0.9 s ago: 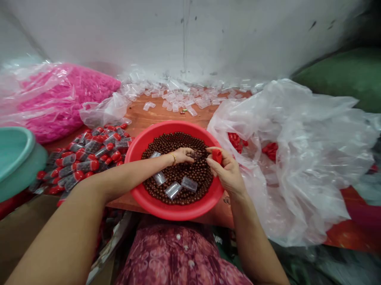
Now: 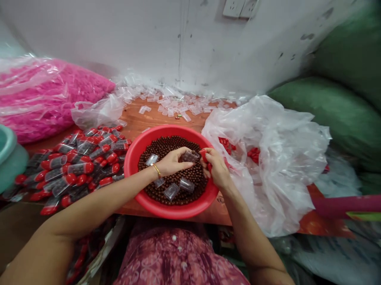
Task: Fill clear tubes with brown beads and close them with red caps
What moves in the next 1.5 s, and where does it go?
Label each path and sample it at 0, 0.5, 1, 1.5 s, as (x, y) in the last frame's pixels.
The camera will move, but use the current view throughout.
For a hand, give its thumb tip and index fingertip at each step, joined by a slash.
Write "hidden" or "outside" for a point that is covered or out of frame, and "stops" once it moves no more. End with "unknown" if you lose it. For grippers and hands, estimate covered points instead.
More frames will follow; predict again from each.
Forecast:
red cap: (205, 154) (202, 151) (200, 146) (195, 149)
right hand: (204, 152)/(201, 155) (196, 159)/(196, 153) (197, 150)/(196, 151) (198, 152)/(189, 147)

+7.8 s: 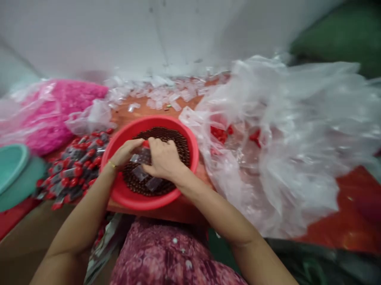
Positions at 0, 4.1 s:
left hand: (143, 140)/(141, 149) (156, 167)/(159, 166)
right hand: (141, 162)/(148, 143) (232, 145)/(237, 145)

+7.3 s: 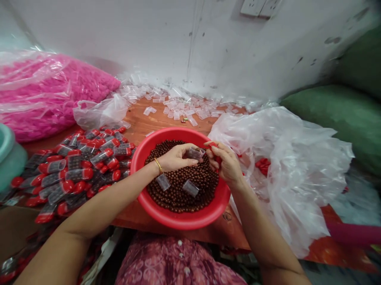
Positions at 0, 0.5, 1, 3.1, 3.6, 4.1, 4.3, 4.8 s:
clear plastic tube: (163, 181) (163, 181) (163, 181) (163, 181) (163, 181) (164, 182) (168, 179) (182, 170)
red cap: (211, 146) (208, 148) (202, 151) hidden hidden hidden hidden hidden
red cap: hidden hidden hidden hidden hidden (271, 165) (268, 166) (231, 162)
left hand: (201, 165)/(201, 155) (202, 157)/(199, 150) (204, 168)/(202, 163) unknown
right hand: (210, 148)/(206, 146) (212, 146)/(203, 147) (206, 152)/(196, 151) (267, 155)/(257, 152) (234, 166)/(234, 167) (268, 163)/(269, 161) (269, 163)/(269, 161) (228, 162)/(224, 153)

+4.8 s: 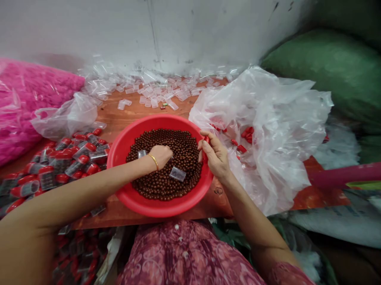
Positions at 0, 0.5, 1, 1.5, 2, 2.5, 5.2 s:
clear plastic tube: (168, 159) (181, 147) (175, 145) (176, 150) (174, 146) (170, 149) hidden
red cap: (206, 141) (205, 140) (200, 140) (189, 139) (173, 142) (168, 143) hidden
left hand: (168, 156)/(168, 159) (183, 155)/(182, 147) (179, 154)/(178, 146) (179, 159)/(178, 154) (175, 155)/(176, 150) (173, 159)/(173, 153) (179, 164)/(163, 165)
right hand: (202, 142)/(198, 134) (201, 141)/(202, 135) (197, 142)/(194, 138) (190, 139)/(184, 137) (176, 140)/(188, 139) (174, 154)/(164, 142) (252, 141)/(244, 148)

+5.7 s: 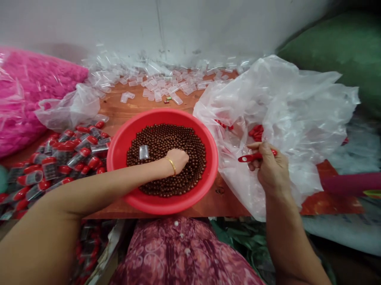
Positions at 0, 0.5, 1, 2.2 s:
clear plastic tube: hidden (182, 147) (174, 151) (172, 149)
red cap: (249, 158) (216, 145) (182, 141) (179, 142)
left hand: (181, 162)/(184, 165) (185, 155)/(185, 147) (181, 157)/(180, 152) (179, 154)/(176, 152)
right hand: (261, 142)/(249, 149) (224, 142)/(226, 138) (181, 149)/(182, 146) (187, 148)/(176, 138)

